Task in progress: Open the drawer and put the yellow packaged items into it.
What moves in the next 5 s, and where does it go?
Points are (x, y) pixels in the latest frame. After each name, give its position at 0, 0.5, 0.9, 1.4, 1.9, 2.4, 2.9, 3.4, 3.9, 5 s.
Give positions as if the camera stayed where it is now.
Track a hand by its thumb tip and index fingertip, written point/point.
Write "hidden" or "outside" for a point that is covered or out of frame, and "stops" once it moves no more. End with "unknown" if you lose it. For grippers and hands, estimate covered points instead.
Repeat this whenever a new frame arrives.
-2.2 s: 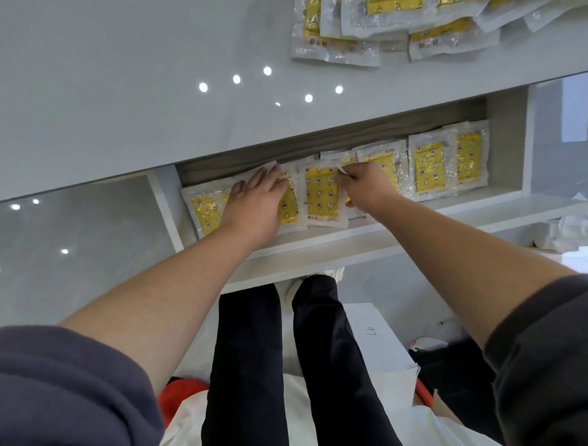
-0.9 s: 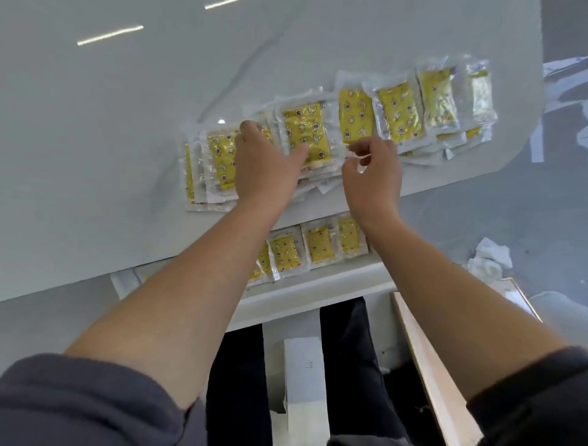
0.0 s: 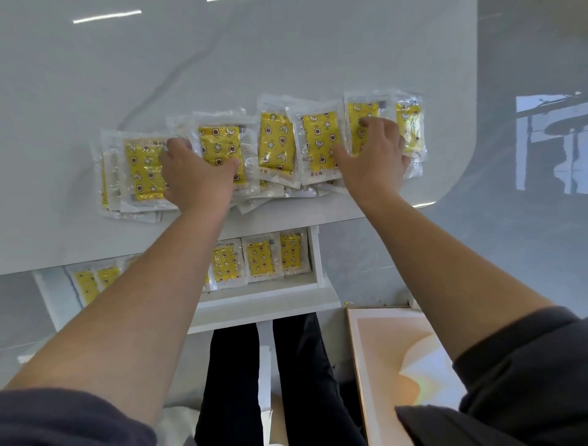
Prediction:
yellow packet in clear wrapper: (222, 152) (217, 149) (212, 154) (212, 158) (214, 157) (182, 231) (199, 278) (210, 266) (212, 270) hidden
yellow packet in clear wrapper: (321, 141) (315, 134) (278, 151) (276, 142) (275, 144) (253, 194) (258, 268) (251, 260) stops
left hand: (237, 154)/(191, 145) (229, 155)/(189, 145) (223, 157)/(194, 151) (223, 162)/(197, 159) (224, 160)/(198, 159) (196, 236)/(187, 225) (207, 281)/(191, 263) (211, 268)/(192, 263) (207, 273)/(197, 285) (217, 269)/(221, 270)
right hand: (339, 143)/(362, 120) (298, 151)/(317, 119) (276, 153)/(303, 120) (275, 148)/(316, 104) (272, 146)/(318, 116) (256, 198)/(257, 199) (260, 262)/(278, 252) (266, 256)/(271, 261) (275, 263)/(274, 262) (282, 261)/(277, 253)

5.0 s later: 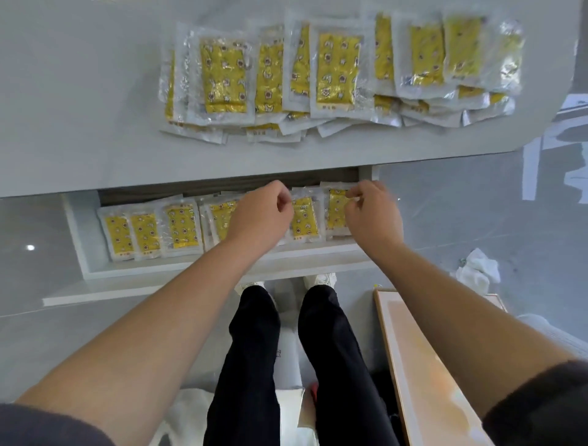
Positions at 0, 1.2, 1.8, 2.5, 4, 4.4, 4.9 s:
yellow packet in clear wrapper: (465, 46) (457, 47) (456, 59) (444, 47) (342, 201) (345, 202) (310, 210)
yellow packet in clear wrapper: (426, 53) (425, 45) (417, 50) (405, 51) (292, 209) (291, 206) (230, 224)
left hand: (287, 202)/(291, 203) (422, 46)/(398, 50) (413, 52)/(386, 38) (403, 49)/(377, 37) (287, 209)/(282, 211) (285, 206)/(276, 205) (221, 225)/(219, 233)
right hand: (356, 199)/(347, 193) (465, 50)/(485, 33) (471, 66)/(476, 64) (459, 55)/(460, 57) (353, 207)/(355, 205) (363, 208)/(359, 205) (321, 211)/(326, 203)

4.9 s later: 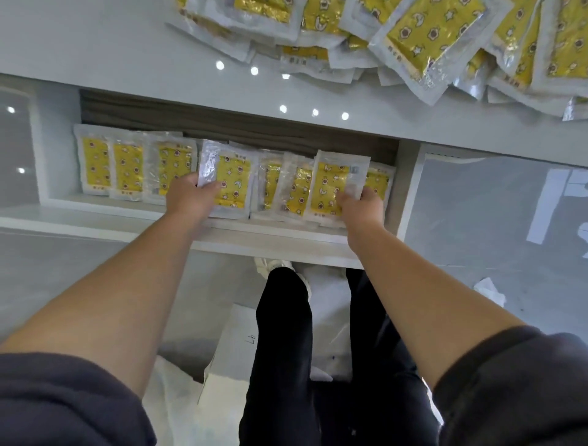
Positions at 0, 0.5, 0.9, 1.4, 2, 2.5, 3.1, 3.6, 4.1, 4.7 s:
yellow packet in clear wrapper: (231, 181) (250, 180) (250, 180) (250, 180) (250, 180) (250, 180) (250, 180) hidden hidden hidden
yellow packet in clear wrapper: outside outside outside outside outside outside outside outside outside (546, 80)
yellow packet in clear wrapper: (570, 41) (570, 41) (570, 41) (570, 41) (580, 22) outside hidden hidden hidden hidden
yellow packet in clear wrapper: (434, 29) (434, 29) (434, 29) (434, 29) (434, 29) (434, 29) (470, 0) (445, 32) outside (404, 103)
yellow packet in clear wrapper: (514, 23) (514, 23) (514, 23) (514, 23) (514, 23) (514, 23) (514, 23) (514, 23) outside (397, 142)
left hand: (220, 179)/(215, 189) (232, 187)/(211, 175) (410, 126)/(411, 135) outside (581, 14)/outside outside (481, 7)/outside outside outside (423, 79)/(393, 83)
right hand: (343, 192)/(350, 184) (353, 198)/(366, 194) (491, 128)/(483, 133) outside outside outside outside outside outside (523, 66)/(514, 56)

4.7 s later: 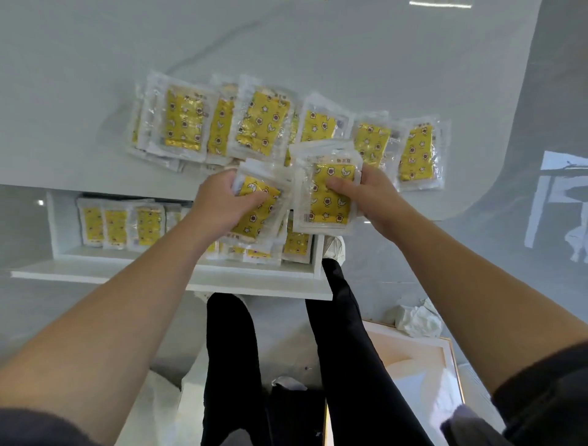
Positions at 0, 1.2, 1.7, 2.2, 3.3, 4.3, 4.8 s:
yellow packet in clear wrapper: (331, 192) (182, 236) (183, 235) (134, 228) (125, 226) stops
yellow packet in clear wrapper: (254, 207) (136, 229) (105, 225) (90, 215) (96, 223) stops
yellow packet in clear wrapper: (268, 221) (149, 231) hidden hidden hidden hidden hidden
yellow packet in clear wrapper: (184, 119) (184, 119) (184, 119) (184, 119) (184, 119) (161, 91) (258, 113)
left hand: (269, 189)/(257, 190) (137, 216)/(131, 206) (89, 217)/(80, 209) (100, 226)/(109, 191) (199, 180)/(205, 174) (157, 107)/(138, 103) (261, 132)/(260, 127)
right hand: (325, 181)/(325, 171) (177, 226)/(195, 219) (186, 228)/(199, 221) (143, 219)/(146, 220) (234, 184)/(225, 188) (219, 128)/(208, 129) (327, 146)/(323, 140)

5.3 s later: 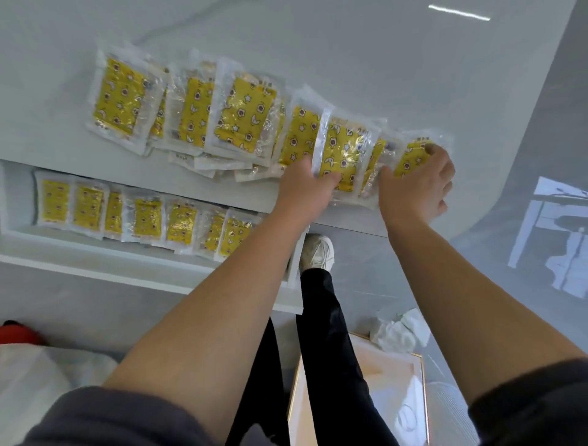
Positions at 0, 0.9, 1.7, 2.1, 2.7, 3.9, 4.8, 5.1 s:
yellow packet in clear wrapper: (343, 154) (344, 164) (189, 239) (203, 225) (213, 230) hidden hidden hidden
yellow packet in clear wrapper: (415, 160) (424, 166) (229, 224) (259, 245) (269, 242) stops
left hand: (340, 168)/(332, 168) (345, 180)/(342, 173) (179, 256)/(180, 252) (190, 234)/(180, 217) (192, 231)/(186, 237) (99, 213)/(90, 195) (145, 210)/(152, 183) (156, 218)/(166, 199)
right hand: (388, 169)/(424, 148) (407, 169)/(425, 174) (217, 238)/(240, 224) (249, 244)/(272, 239) (285, 251)/(287, 253) (180, 229)/(194, 215) (198, 207)/(214, 195) (201, 216)/(208, 200)

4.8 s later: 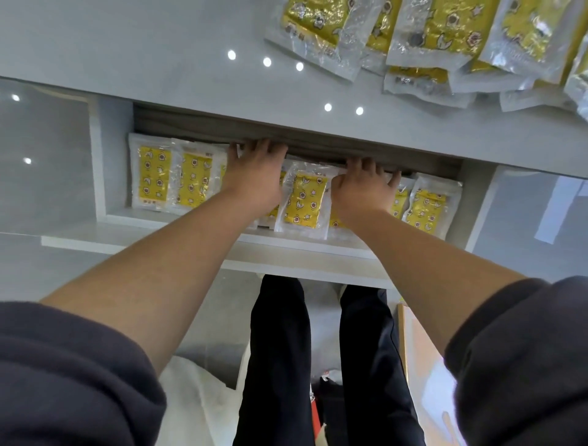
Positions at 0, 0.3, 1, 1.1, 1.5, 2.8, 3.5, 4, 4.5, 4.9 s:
yellow packet in clear wrapper: outside outside outside outside outside (568, 1) (287, 221) (181, 178) (138, 166) (140, 160)
yellow packet in clear wrapper: outside outside outside outside outside outside (433, 233) (304, 187) (217, 186) (212, 178)
left hand: (274, 179)/(280, 144) (309, 186)/(317, 160) outside/(586, 100) outside outside (567, 9)/(577, 16) (296, 220)/(269, 191) (182, 177)/(153, 155) (122, 190)/(107, 162) (111, 172)/(102, 142)
right hand: (343, 173)/(353, 158) (363, 182)/(361, 162) outside outside outside outside (419, 237)/(428, 231) (291, 190)/(304, 185) (203, 188)/(228, 183) (204, 184)/(214, 183)

